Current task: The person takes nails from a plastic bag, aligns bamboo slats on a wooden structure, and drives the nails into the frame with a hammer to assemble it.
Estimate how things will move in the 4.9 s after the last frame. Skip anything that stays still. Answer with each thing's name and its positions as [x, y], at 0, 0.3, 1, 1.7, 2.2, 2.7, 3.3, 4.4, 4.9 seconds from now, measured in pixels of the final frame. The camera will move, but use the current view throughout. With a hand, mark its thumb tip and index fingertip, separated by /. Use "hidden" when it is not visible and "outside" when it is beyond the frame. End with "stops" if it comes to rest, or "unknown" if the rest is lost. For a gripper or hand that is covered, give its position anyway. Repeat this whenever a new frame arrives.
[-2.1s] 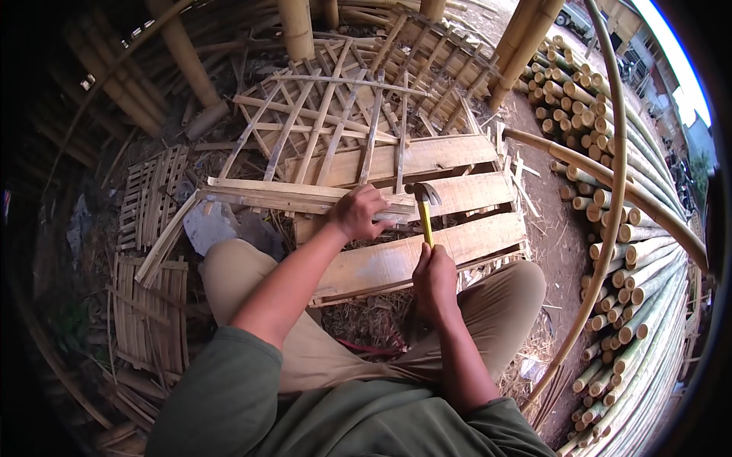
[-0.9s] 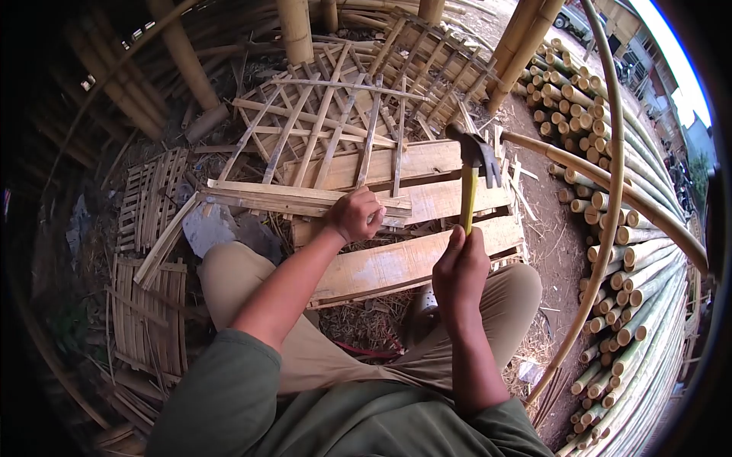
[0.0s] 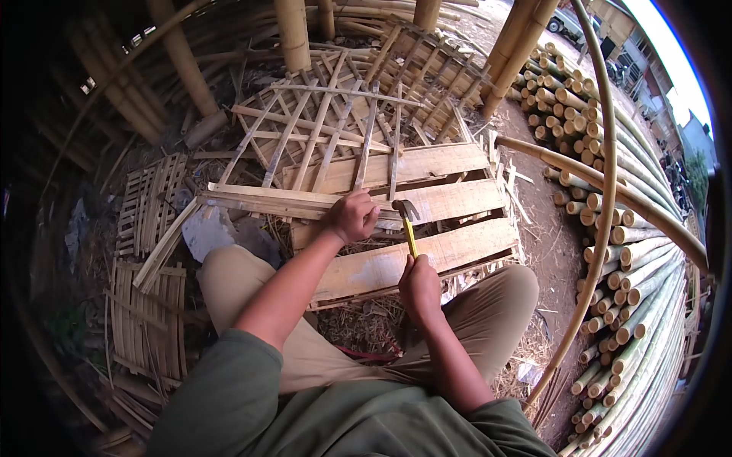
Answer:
claw hammer with yellow and black handle: [411, 240] [454, 209] [452, 229] [449, 230] [447, 228] [447, 218] stops
bamboo slat lattice frame: [316, 152] [315, 153] [322, 150] [325, 149] [326, 147] [311, 154] [312, 154] [316, 139] [315, 133]
left hand: [378, 208]/[372, 214] [377, 209]/[371, 214] [377, 237]/[385, 197] [378, 233]/[377, 200] [370, 201]/[365, 172] [248, 200]/[248, 204] [271, 194]/[278, 193] [264, 178]/[278, 169] [264, 175]/[275, 167]
right hand: [410, 257]/[414, 269] [446, 229]/[444, 240] [442, 241]/[441, 251] [441, 243]/[445, 242] [434, 247]/[445, 243] [397, 230]/[407, 205] [389, 242]/[405, 207] [402, 212]/[408, 204] [393, 234]/[407, 209]

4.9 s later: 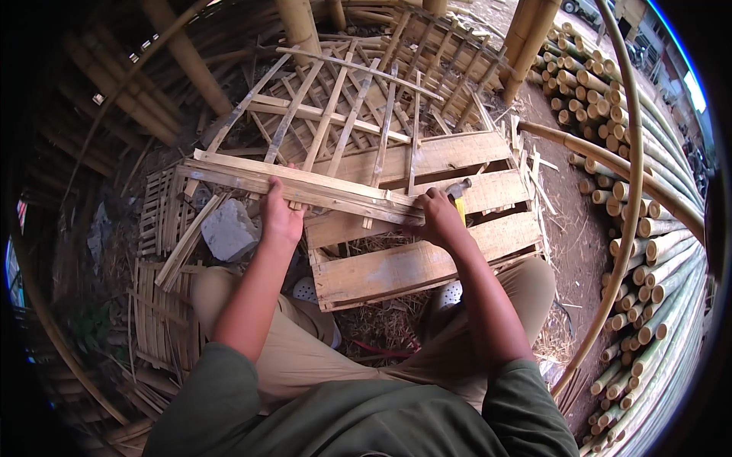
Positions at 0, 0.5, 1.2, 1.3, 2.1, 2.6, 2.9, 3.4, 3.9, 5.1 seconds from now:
left hand: [272, 174]/[284, 166] [274, 180]/[282, 170] [269, 173]/[282, 165] [269, 172]/[283, 164] [296, 172]/[285, 163] [296, 168]/[285, 160] [296, 167]/[286, 160] [297, 169]/[285, 161] [296, 167]/[286, 160] [292, 162]/[288, 154]
right hand: [409, 229]/[423, 203] [417, 226]/[423, 201] [410, 190]/[420, 190] [405, 180]/[420, 180] [408, 173]/[417, 178] [406, 172]/[417, 180] [392, 203]/[409, 175] [394, 209]/[397, 184] [395, 209]/[396, 198] [430, 232]/[432, 183]

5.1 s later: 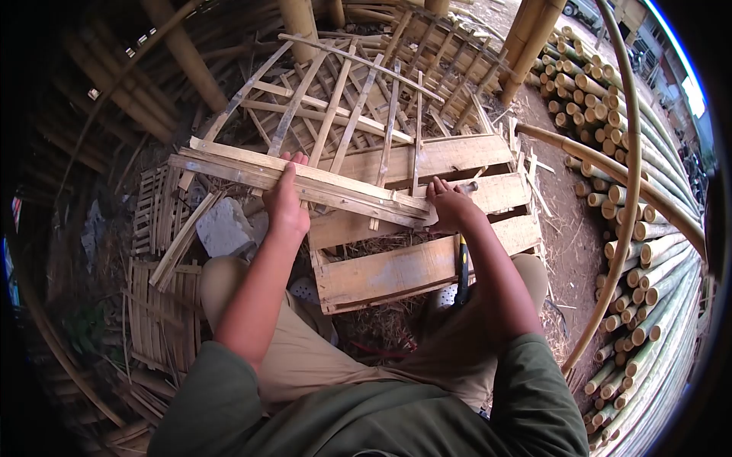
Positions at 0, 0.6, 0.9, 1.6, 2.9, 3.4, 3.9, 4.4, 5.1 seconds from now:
bamboo slat lattice frame: [324, 126] [322, 110] [322, 97] [338, 144] [330, 170] [334, 160] [341, 152] stops
left hand: [292, 163]/[289, 154] [303, 147]/[297, 136] [319, 132]/[311, 122] [276, 140]/[275, 132] [347, 246]/[349, 238] [411, 186]/[409, 168] [432, 168]/[430, 156] [433, 162]/[429, 155] [438, 167]/[434, 159]
right hand: [430, 234]/[432, 185] [431, 216]/[428, 188] [429, 230]/[428, 191] [442, 198]/[443, 167] [440, 183]/[449, 168] stops

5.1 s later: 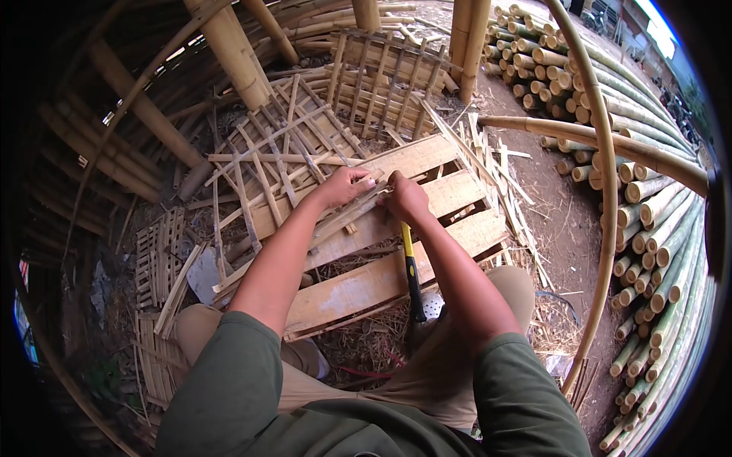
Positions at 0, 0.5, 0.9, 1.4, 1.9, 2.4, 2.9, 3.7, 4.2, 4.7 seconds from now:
left hand: [375, 184]/[374, 177] [375, 181]/[373, 180] [373, 183]/[367, 179] [369, 181]/[365, 178] [371, 181]/[370, 172] [378, 184]/[378, 184] [371, 192]/[375, 179] [326, 196]/[321, 196] [329, 217]/[320, 206] [327, 216]/[319, 204]

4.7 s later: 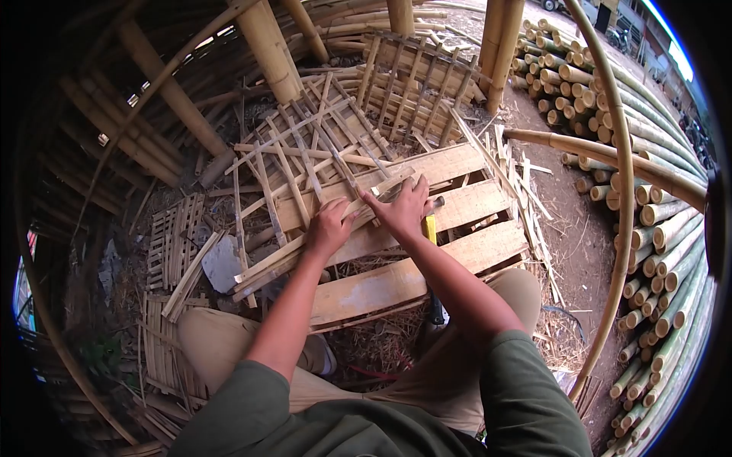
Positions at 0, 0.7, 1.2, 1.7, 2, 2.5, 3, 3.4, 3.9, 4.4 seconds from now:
claw hammer with yellow and black handle: [432, 234] [432, 234] [432, 234] [432, 234] [432, 234] [432, 234] [432, 234] [432, 234] [432, 244] [446, 197]
left hand: [356, 213]/[348, 201] [358, 215]/[349, 204] [359, 215]/[351, 204] [357, 209]/[351, 199] [355, 208]/[351, 197] [354, 208]/[346, 198] [356, 209]/[347, 201] [351, 204]/[347, 203] [338, 196]/[328, 183] [332, 200]/[323, 186]
right hand: [365, 194]/[410, 182] [368, 195]/[410, 183] [368, 195]/[410, 182] [373, 207]/[412, 175] [374, 207]/[412, 176] [372, 207]/[411, 177] [372, 207]/[410, 177] [384, 199]/[416, 179] [424, 266]/[440, 265] [443, 206]/[452, 218]

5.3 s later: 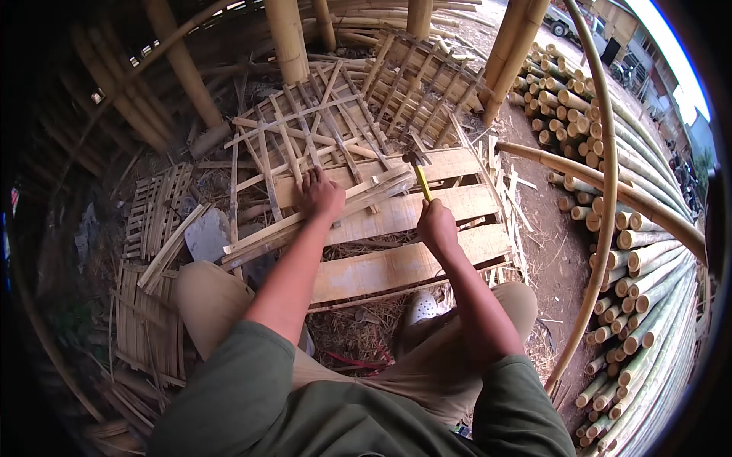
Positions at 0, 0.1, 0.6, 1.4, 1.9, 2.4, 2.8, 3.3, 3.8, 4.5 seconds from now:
claw hammer with yellow and black handle: [427, 193] [428, 189] [454, 162] [452, 166] [422, 200] [428, 192] [432, 178] [446, 187] [436, 197] [433, 174]
left hand: [331, 182]/[314, 165] [330, 181]/[314, 165] [331, 181]/[314, 165] [330, 180]/[315, 164] [329, 179]/[318, 165] [330, 181]/[319, 166] [329, 179]/[319, 165] [325, 178]/[318, 164] [238, 202]/[231, 208] [218, 199]/[228, 204]
right hand: [423, 200]/[429, 212] [426, 196]/[432, 210] [443, 178]/[447, 188] [437, 181]/[443, 192] [422, 205]/[430, 218] [425, 203]/[433, 213] [430, 190]/[437, 203] [446, 202]/[451, 205] [430, 214]/[441, 206] [402, 198]/[410, 181]

